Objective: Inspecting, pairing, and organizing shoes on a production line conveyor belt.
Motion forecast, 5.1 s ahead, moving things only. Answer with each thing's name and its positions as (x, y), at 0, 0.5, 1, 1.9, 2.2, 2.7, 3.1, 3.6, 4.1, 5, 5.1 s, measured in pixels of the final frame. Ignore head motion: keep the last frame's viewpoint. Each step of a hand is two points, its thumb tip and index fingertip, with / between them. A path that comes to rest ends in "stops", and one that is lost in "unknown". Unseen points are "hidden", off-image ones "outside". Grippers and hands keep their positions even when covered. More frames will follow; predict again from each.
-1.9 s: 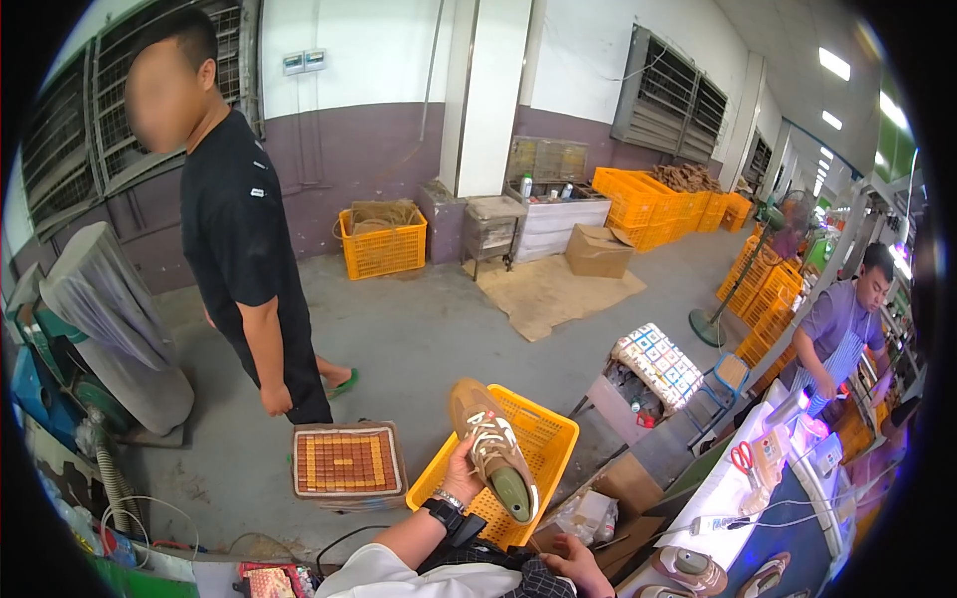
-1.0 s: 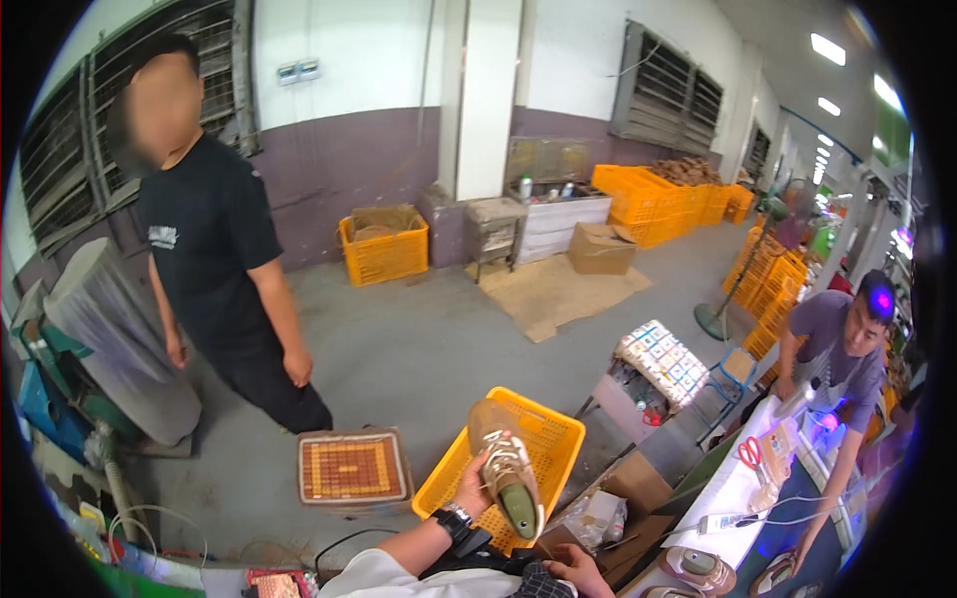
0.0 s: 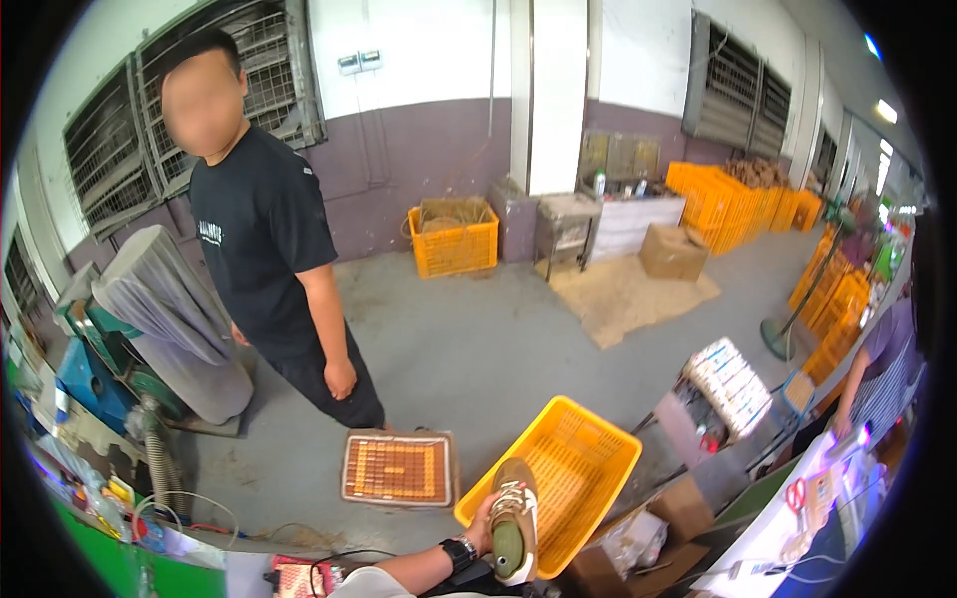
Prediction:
brown sneaker with white laces: (513, 519) (551, 515) (550, 515) (548, 515) (546, 514) (544, 517) (544, 520) (540, 505) (466, 485) (482, 490) (488, 494)
left hand: (499, 488)/(524, 492) (540, 486)/(566, 487) (536, 483)/(564, 490) (536, 487)/(561, 494) (534, 489)/(558, 489) (532, 486)/(558, 493) (533, 489)/(559, 497) (521, 473)/(551, 474) (442, 469)/(474, 459) (452, 466)/(480, 458) (459, 471)/(488, 467)
right hand: outside outside outside outside outside outside outside (594, 572)/(604, 544) (500, 501)/(476, 461) (551, 527)/(550, 504) (560, 564)/(570, 550)

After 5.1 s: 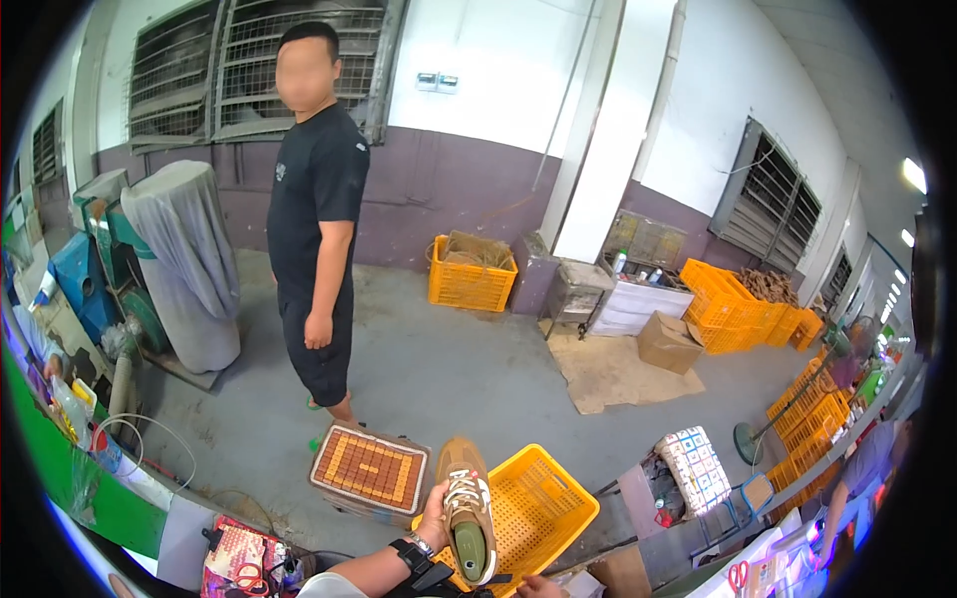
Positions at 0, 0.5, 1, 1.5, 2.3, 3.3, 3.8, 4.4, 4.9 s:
brown sneaker with white laces: (467, 505) (505, 523) (525, 530) (520, 534) (510, 555) (522, 529) (547, 545) stops
left hand: (447, 479)/(472, 482) (494, 493)/(519, 497) (518, 502)/(541, 505) (514, 505)/(537, 509) (498, 515)/(524, 530) (518, 503)/(535, 511) (539, 524)/(555, 535) (533, 532)/(550, 543) (537, 536)/(551, 545)
right hand: (509, 590)/(520, 580) outside/(519, 597) outside outside outside outside outside/(549, 591) (569, 558)/(572, 543) (573, 543)/(570, 550)

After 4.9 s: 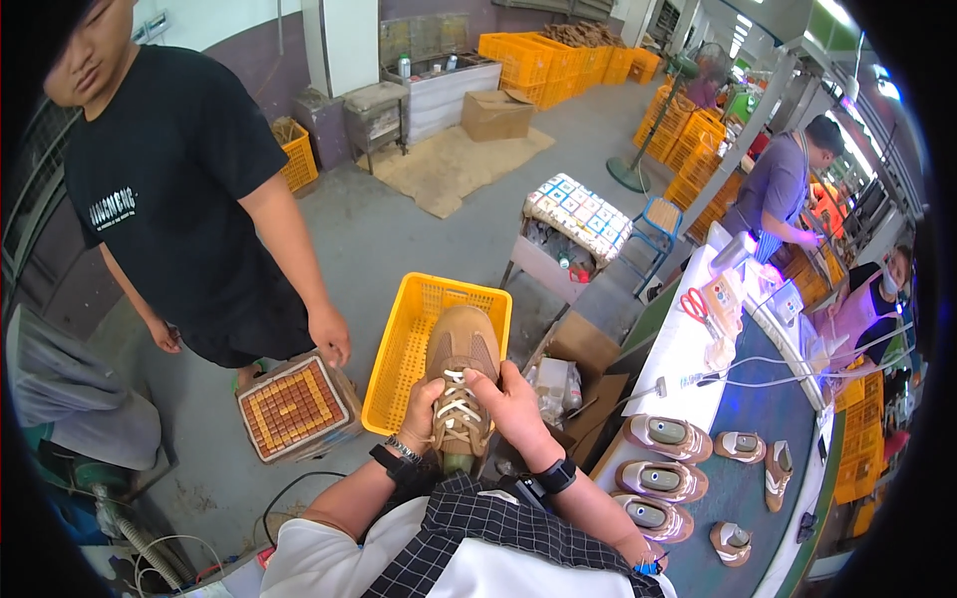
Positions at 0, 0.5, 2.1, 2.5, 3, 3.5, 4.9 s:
brown sneaker with white laces: (461, 387) (460, 389) (510, 385) (535, 382) (556, 382) (579, 388) (550, 370)
left hand: (438, 380)/(464, 378) (437, 381)/(461, 377) (487, 370)/(510, 375) (531, 371)/(531, 354) (562, 371)/(546, 358) (583, 378)/(571, 364) (534, 372)/(538, 374)
right hand: (474, 371)/(483, 374) (462, 375)/(494, 381) (532, 382)/(533, 374) (522, 407)/(558, 376) (535, 405)/(579, 382) (558, 409)/(599, 397) (521, 405)/(556, 372)

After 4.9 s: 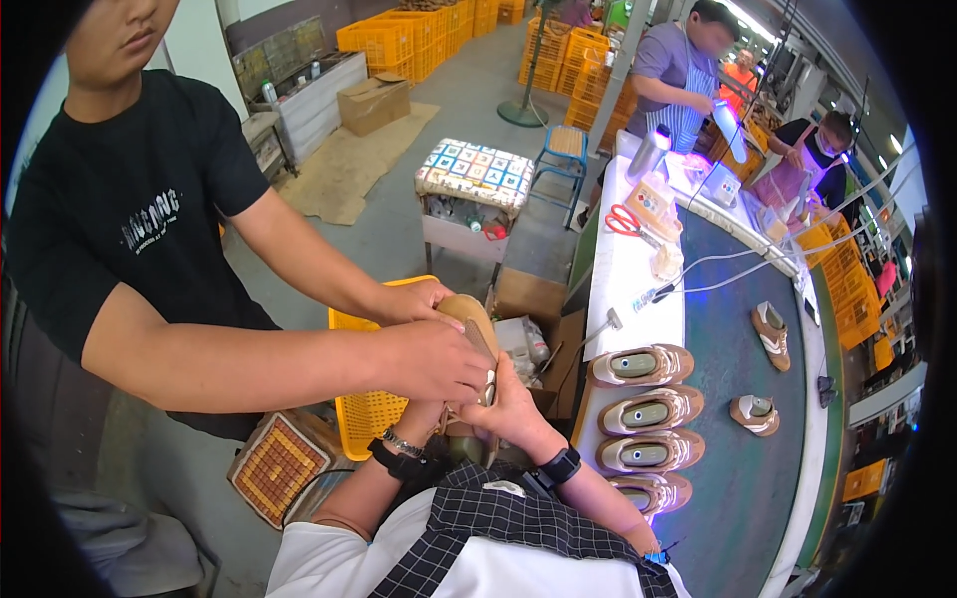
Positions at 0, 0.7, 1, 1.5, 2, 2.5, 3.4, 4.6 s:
brown sneaker with white laces: (477, 356) (481, 354) (486, 349) (479, 347) (477, 344) (481, 345) (477, 351) (533, 376)
left hand: (462, 363)/(468, 362) (453, 415)/(457, 402) (465, 417)/(464, 401) (477, 425)/(478, 407) (486, 422)/(485, 409) (466, 429)/(461, 414) (464, 427)/(461, 417) (546, 366)/(526, 349)
right hand: (455, 406)/(485, 354) (456, 409)/(489, 349) (461, 409)/(493, 345) (458, 406)/(491, 344) (457, 415)/(479, 351) (456, 423)/(482, 360) (449, 426)/(482, 360) (518, 409)/(554, 379)

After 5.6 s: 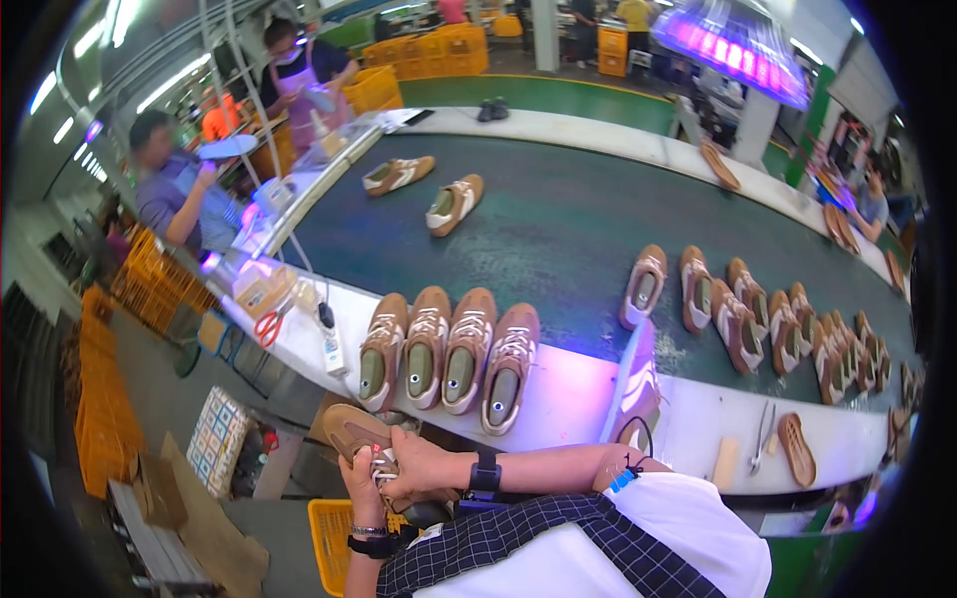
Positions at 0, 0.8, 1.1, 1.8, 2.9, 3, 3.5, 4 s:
brown sneaker with white laces: (366, 448) (446, 417) (463, 419) (491, 407) (486, 334) (484, 280) (488, 287) (572, 340)
left hand: (363, 449)/(358, 436) (433, 410)/(428, 386) (451, 402)/(443, 375) (475, 402)/(473, 384) (342, 493)/(351, 487) (345, 501)/(355, 496) (364, 476)/(373, 473) (456, 423)/(456, 404)
right hand: (386, 487)/(397, 443) (462, 484)/(487, 386) (474, 484)/(502, 376) (495, 474)/(530, 381) (502, 294)/(484, 302) (496, 250)/(482, 250) (496, 285)/(503, 255) (582, 334)/(578, 315)

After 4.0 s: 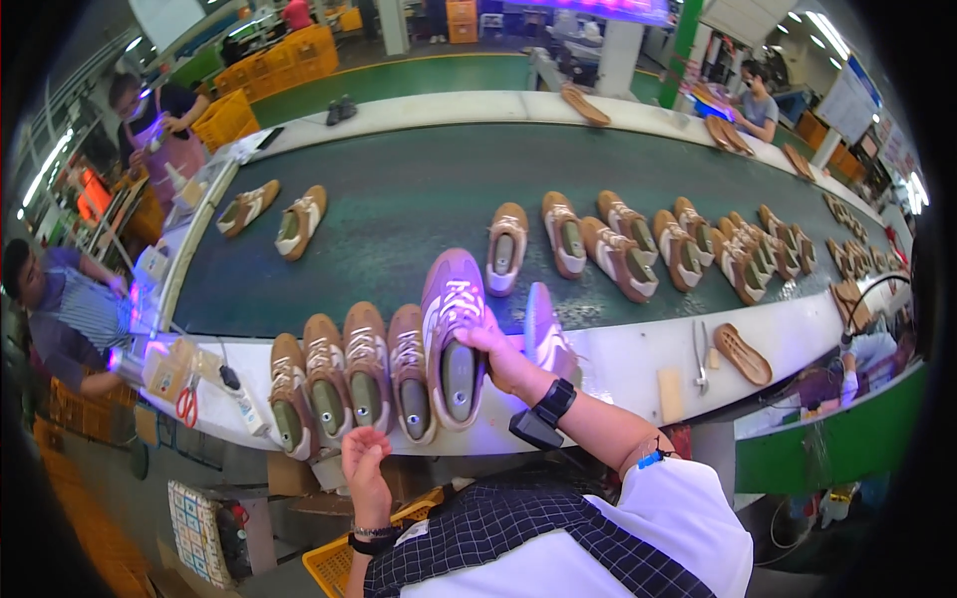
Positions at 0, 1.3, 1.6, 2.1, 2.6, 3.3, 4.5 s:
brown sneaker with white laces: (455, 335) (502, 387) (505, 385) (488, 370) (491, 371) (494, 366) (497, 365)
brown sneaker with white stripes: (547, 333) (561, 358) (559, 355) (564, 322) stops
left hand: (376, 448)/(370, 429) (521, 430)/(485, 414) (519, 429)/(484, 406) (499, 417)/(466, 392) (507, 419)/(468, 391) (510, 418)/(469, 391) (516, 419)/(474, 392)
right hand: (461, 329)/(455, 307) (577, 373)/(577, 353) (545, 354)/(545, 337) (515, 349)/(510, 339) (507, 338)/(508, 337) stops

